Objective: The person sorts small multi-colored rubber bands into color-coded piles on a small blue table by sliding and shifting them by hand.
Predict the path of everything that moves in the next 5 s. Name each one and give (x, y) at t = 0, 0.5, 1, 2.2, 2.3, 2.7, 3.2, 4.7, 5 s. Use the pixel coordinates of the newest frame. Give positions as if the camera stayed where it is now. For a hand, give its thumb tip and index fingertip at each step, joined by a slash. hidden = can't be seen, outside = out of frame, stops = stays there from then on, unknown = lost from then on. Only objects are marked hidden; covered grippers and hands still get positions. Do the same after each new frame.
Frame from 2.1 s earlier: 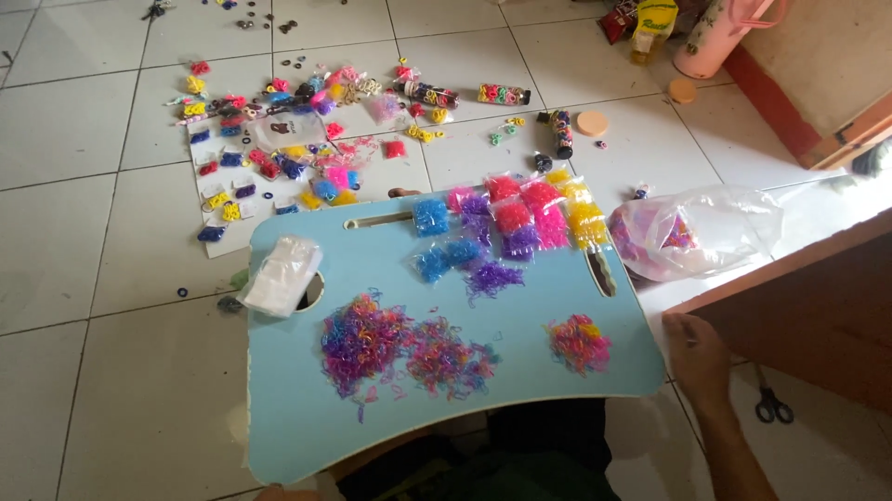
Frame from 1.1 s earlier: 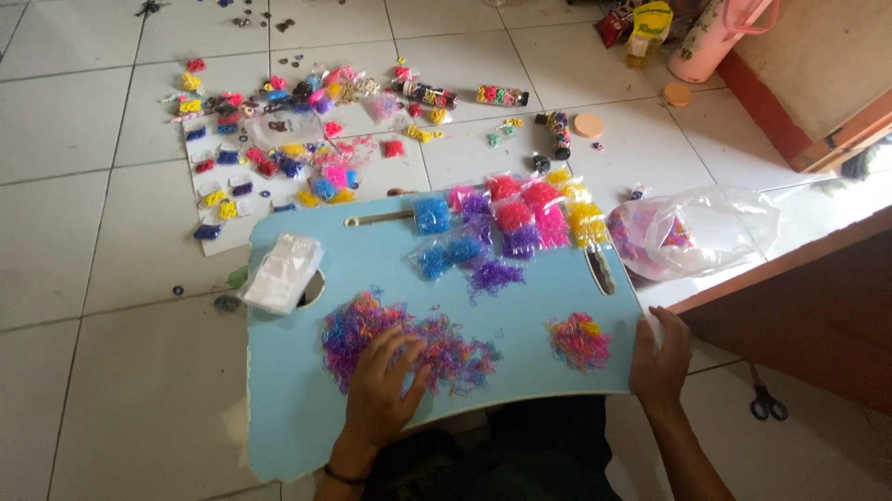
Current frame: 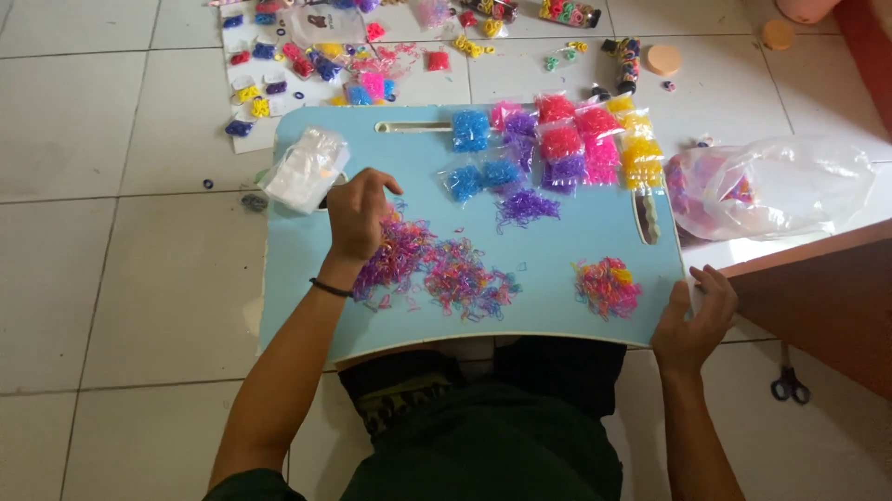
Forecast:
small light-blue lap table: (474, 223) (462, 209) stops
medium heap of mixed-color rubber bands: (466, 277) (466, 277) (452, 269) (440, 254) (440, 253) (443, 254) (449, 259) (421, 239) (421, 236)
left hand: (370, 179)/(398, 198) (393, 199)/(428, 179) (411, 233)/(411, 203) (437, 277)/(434, 232) (437, 276)/(437, 237) (437, 279)/(449, 249) (447, 273)/(448, 231) (447, 261)/(452, 240) (465, 286)/(470, 261)
right hand: (680, 284)/(690, 269) (463, 289)/(462, 231) (459, 311)/(486, 247) (442, 256)/(447, 215) (446, 254)/(449, 215) (447, 255)/(450, 217) (463, 257)/(463, 216) (500, 254)/(477, 244) (504, 266)/(472, 262)

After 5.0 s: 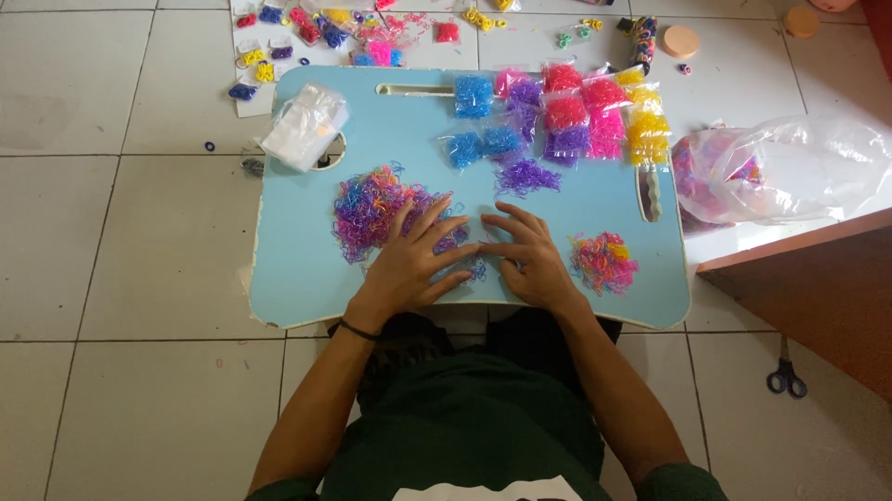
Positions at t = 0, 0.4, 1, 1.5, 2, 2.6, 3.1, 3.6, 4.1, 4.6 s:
left hand: (472, 274)/(478, 248) (467, 263)/(468, 249) (449, 254)/(465, 240) (447, 252)/(461, 238) (447, 252)/(462, 237) (456, 261)/(463, 247) (459, 261)/(460, 250) (464, 239)/(473, 225) (455, 239)/(478, 233) (469, 249)/(479, 242)
right hand: (513, 256)/(480, 251) (517, 252)/(484, 252) (489, 263)/(466, 251) (485, 261)/(468, 247) (497, 251)/(480, 241) (491, 255)/(472, 249) (491, 255)/(474, 251) (503, 248)/(490, 238) (504, 238)/(496, 234) (498, 246)/(488, 245)

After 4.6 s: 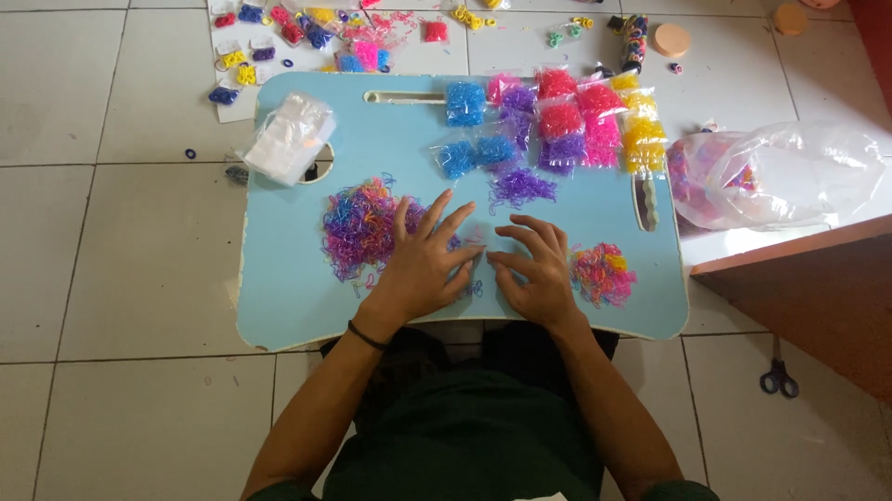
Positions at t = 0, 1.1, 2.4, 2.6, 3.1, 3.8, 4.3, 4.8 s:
left hand: (467, 263)/(478, 254) (453, 260)/(466, 243) (446, 267)/(469, 242) (445, 267)/(466, 243) (450, 269)/(466, 254) (462, 268)/(466, 267) (451, 269)/(462, 269) (446, 270)/(465, 266)
right hand: (498, 260)/(488, 259) (520, 260)/(501, 243) (487, 261)/(472, 255) (505, 244)/(492, 234) (501, 250)/(487, 243) (498, 269)/(487, 275) (489, 280)/(473, 280) (497, 280)/(475, 282)

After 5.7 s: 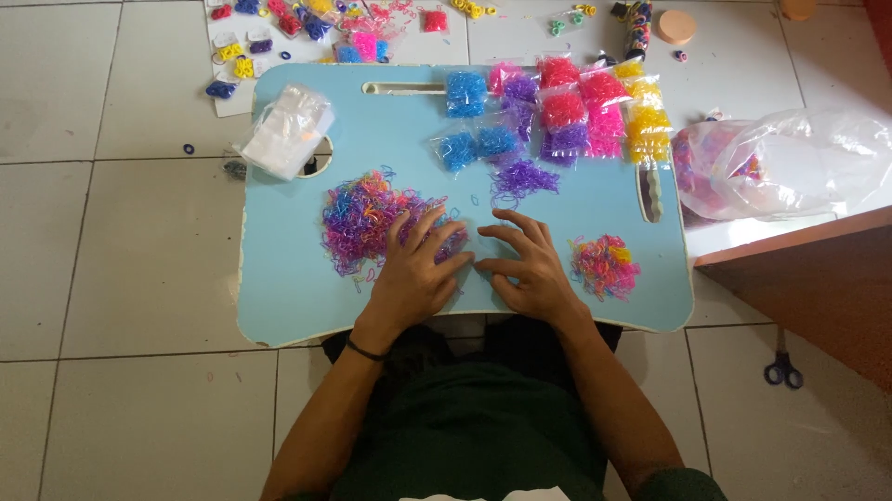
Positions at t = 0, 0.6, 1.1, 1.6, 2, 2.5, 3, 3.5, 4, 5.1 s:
left hand: (451, 265)/(471, 255) (455, 264)/(465, 252) (458, 263)/(465, 251) (458, 263)/(466, 250) (473, 278)/(478, 256) (469, 272)/(476, 257) (437, 262)/(448, 259) (436, 288)/(458, 282) (434, 288)/(462, 273) (435, 284)/(449, 283)
right hand: (501, 266)/(477, 268) (501, 247)/(485, 229) (493, 243)/(493, 237) (492, 244)/(492, 235) (493, 246)/(492, 238) (494, 245)/(493, 238) (501, 269)/(495, 254) (497, 275)/(489, 260) (497, 274)/(489, 258) (484, 275)/(485, 244)

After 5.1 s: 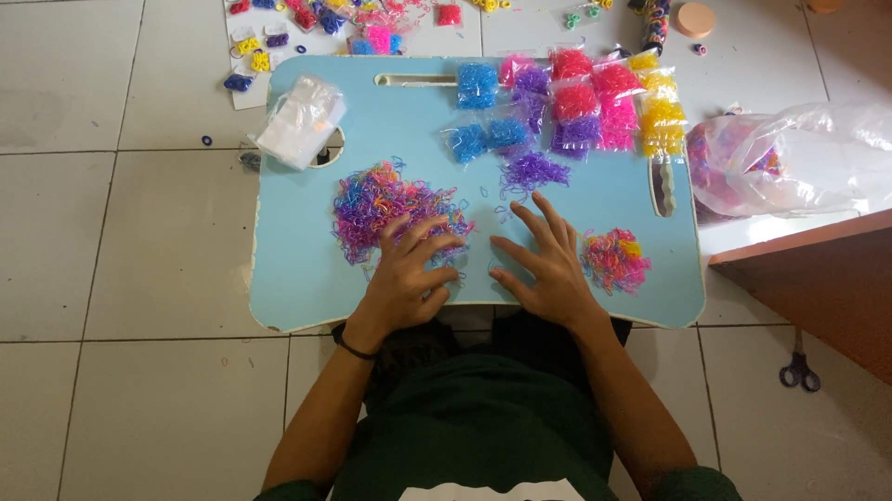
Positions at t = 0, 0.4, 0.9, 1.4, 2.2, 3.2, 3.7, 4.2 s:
left hand: (441, 277)/(455, 276) (439, 275)/(473, 252) (438, 272)/(471, 251) (439, 269)/(470, 246) (437, 268)/(465, 244) (434, 265)/(462, 240) (434, 263)/(456, 239) (434, 260)/(456, 236)
right hand: (490, 269)/(491, 238) (485, 277)/(482, 247) (488, 261)/(498, 220) (497, 243)/(499, 205) (499, 225)/(507, 188) (486, 240)/(490, 219) (479, 234)/(472, 213) (485, 248)/(479, 234)

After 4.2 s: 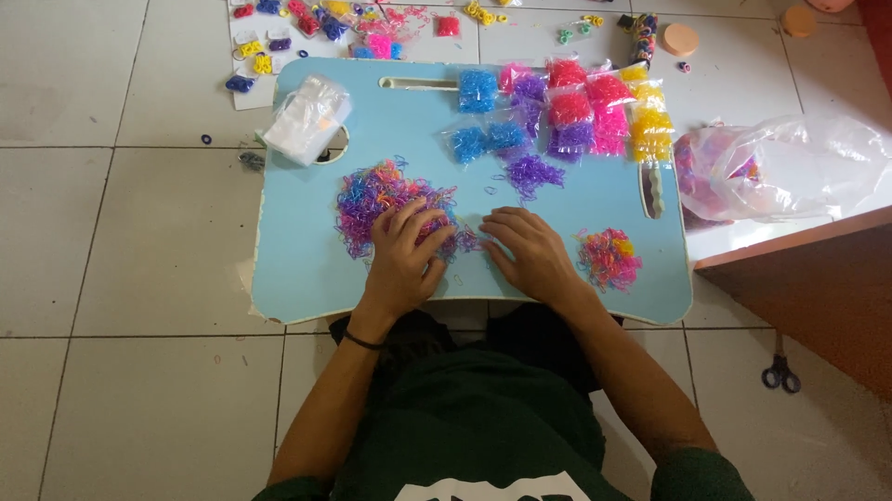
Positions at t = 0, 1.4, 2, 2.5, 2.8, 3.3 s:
left hand: (435, 252)/(457, 228) (463, 251)/(485, 234) (458, 250)/(482, 230) (460, 251)/(480, 225) (460, 251)/(480, 227) (459, 251)/(472, 235)
right hand: (485, 241)/(479, 228) (520, 248)/(497, 228) (502, 264)/(495, 243) (478, 288)/(476, 245) (487, 272)/(496, 243) (483, 274)/(486, 232)

